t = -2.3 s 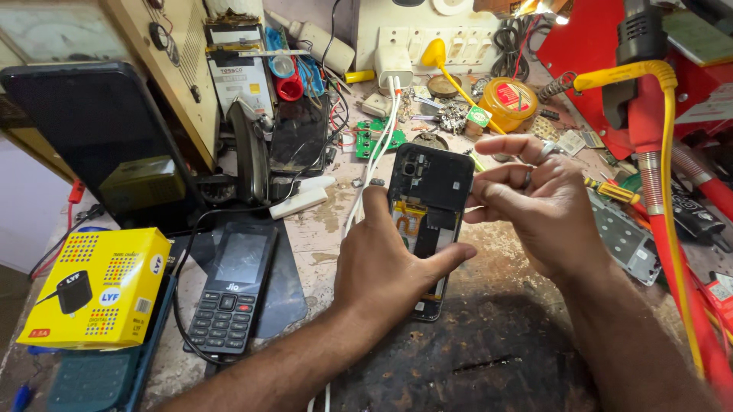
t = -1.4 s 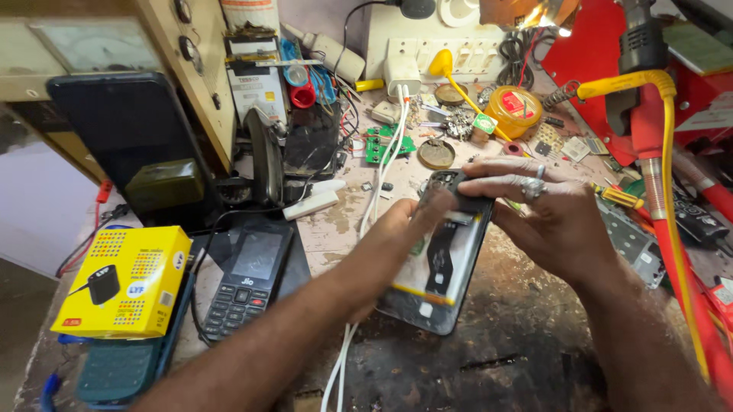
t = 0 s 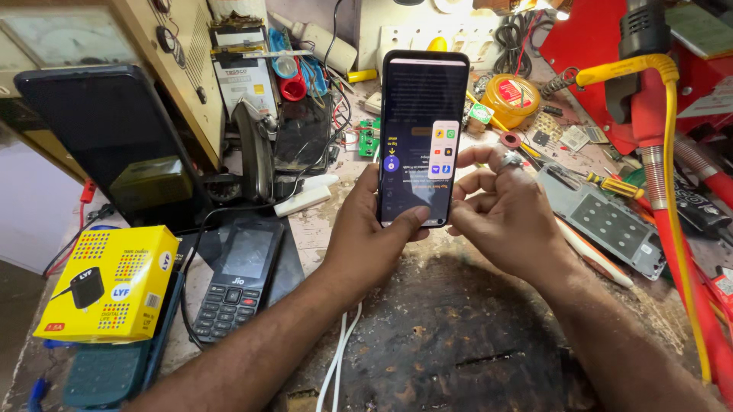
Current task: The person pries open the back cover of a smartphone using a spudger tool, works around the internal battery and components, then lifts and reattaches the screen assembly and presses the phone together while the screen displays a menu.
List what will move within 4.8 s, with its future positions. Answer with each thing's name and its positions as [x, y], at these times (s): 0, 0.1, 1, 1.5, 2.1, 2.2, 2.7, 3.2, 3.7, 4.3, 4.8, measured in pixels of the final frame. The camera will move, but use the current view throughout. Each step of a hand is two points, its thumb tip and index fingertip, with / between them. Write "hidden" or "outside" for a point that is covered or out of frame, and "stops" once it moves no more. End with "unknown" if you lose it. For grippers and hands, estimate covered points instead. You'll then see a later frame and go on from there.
dark smartphone with back cover off: [419, 140] [422, 142] [415, 139] [412, 144] [382, 123] [364, 108] [376, 109] [454, 141] [452, 175] [423, 158] [456, 186]
small SIM card tray: hidden hidden [450, 206] [448, 206] [438, 194] [426, 186] [419, 196] [412, 207] [404, 219] hidden hidden
left hand: [423, 210]/[411, 174] [425, 213]/[413, 177] [418, 208]/[407, 170] [419, 207]/[408, 178] [401, 183]/[385, 152] [388, 172]/[370, 140] [394, 175]/[380, 140] [412, 204]/[404, 159] [384, 161]/[348, 105] [454, 190]/[386, 131] [419, 203]/[479, 155]
right hand: [452, 206]/[454, 166] [451, 211]/[451, 167] [460, 205]/[447, 181] [459, 208]/[446, 200] [452, 194]/[446, 193] [436, 206]/[433, 202] [399, 219]/[396, 210] [589, 121]/[590, 74] [526, 192]/[520, 180] [437, 251]/[456, 203] [501, 218]/[491, 197]

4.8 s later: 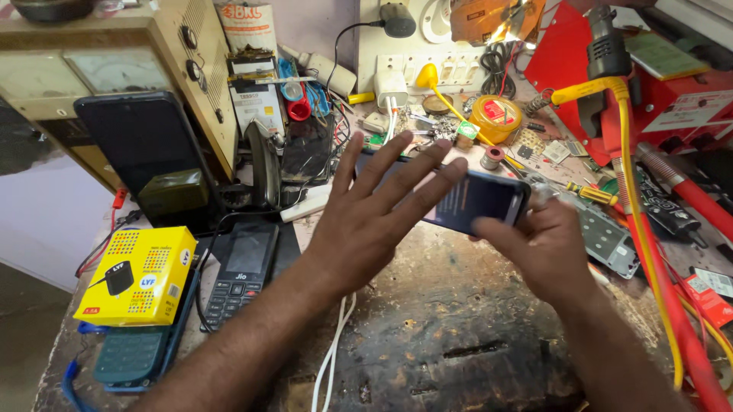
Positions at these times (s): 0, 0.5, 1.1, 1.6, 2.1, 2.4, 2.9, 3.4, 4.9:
dark smartphone with back cover off: [441, 192] [414, 186] [401, 183] [406, 193] [410, 200] [411, 201] [417, 207] [417, 211] [425, 223]
left hand: [409, 207]/[456, 163] [424, 189]/[361, 159] [431, 200]/[365, 139] [433, 203]/[372, 140] [433, 204]/[376, 143] [433, 205]/[376, 145] [428, 198]/[388, 154] [432, 206]/[385, 157] [434, 207]/[402, 167]
right hand: [482, 220]/[475, 203] [431, 235]/[444, 211] [452, 247]/[448, 215] [456, 256]/[445, 206] [453, 257]/[451, 188] [452, 257]/[455, 190] [455, 255]/[465, 174] [456, 251]/[467, 184] [453, 196]/[462, 127]

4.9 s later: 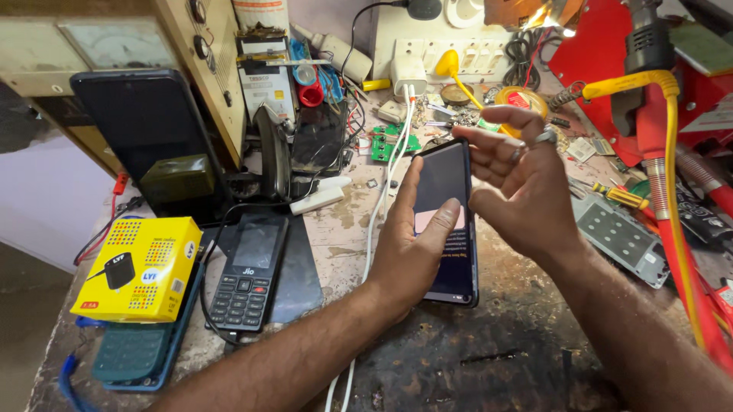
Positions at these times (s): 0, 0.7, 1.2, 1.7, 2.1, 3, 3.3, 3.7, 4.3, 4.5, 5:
dark smartphone with back cover off: [443, 221] [453, 220] [460, 226] [466, 214] [463, 204] [453, 200] [457, 195] [457, 210] [460, 222] [454, 215] [462, 219]
left hand: [455, 205]/[419, 160] [497, 237]/[426, 148] [500, 245]/[455, 159] [497, 254]/[446, 141] [476, 258]/[449, 135] [449, 252]/[445, 135] [491, 245]/[451, 132] [498, 268]/[468, 152] [519, 289]/[483, 166] [503, 269]/[475, 163] [494, 273]/[479, 168]
right hand: [474, 193]/[489, 120] [507, 159]/[496, 126] [515, 161]/[505, 146] [538, 160]/[524, 156] [544, 178]/[534, 150] [523, 195]/[522, 166] [526, 195]/[528, 166] [534, 244]/[533, 169] [534, 255]/[541, 202] [532, 251]/[540, 176] [525, 268]/[556, 197]

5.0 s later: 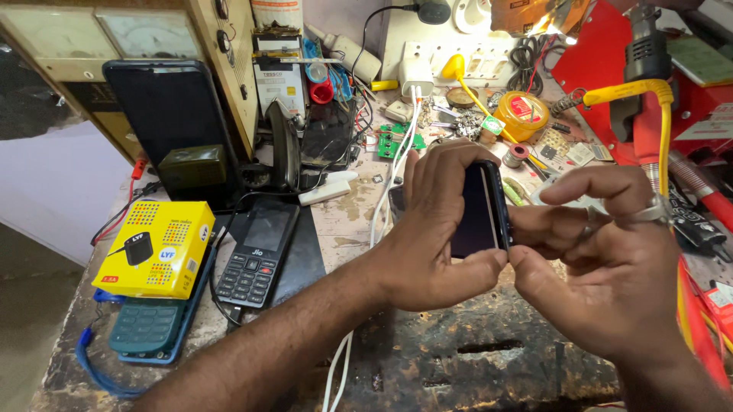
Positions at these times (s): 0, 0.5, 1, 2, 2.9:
dark smartphone with back cover off: [464, 212] [468, 214] [465, 214] [467, 212] [464, 187]
left hand: [492, 264]/[481, 163] [493, 273]/[492, 165] [493, 267]/[482, 164] [498, 262]/[482, 154] [495, 199]/[474, 139]
right hand: [522, 259]/[553, 193] [526, 263]/[551, 203] [525, 253]/[546, 248] [528, 241]/[548, 193] [513, 211]/[560, 165]

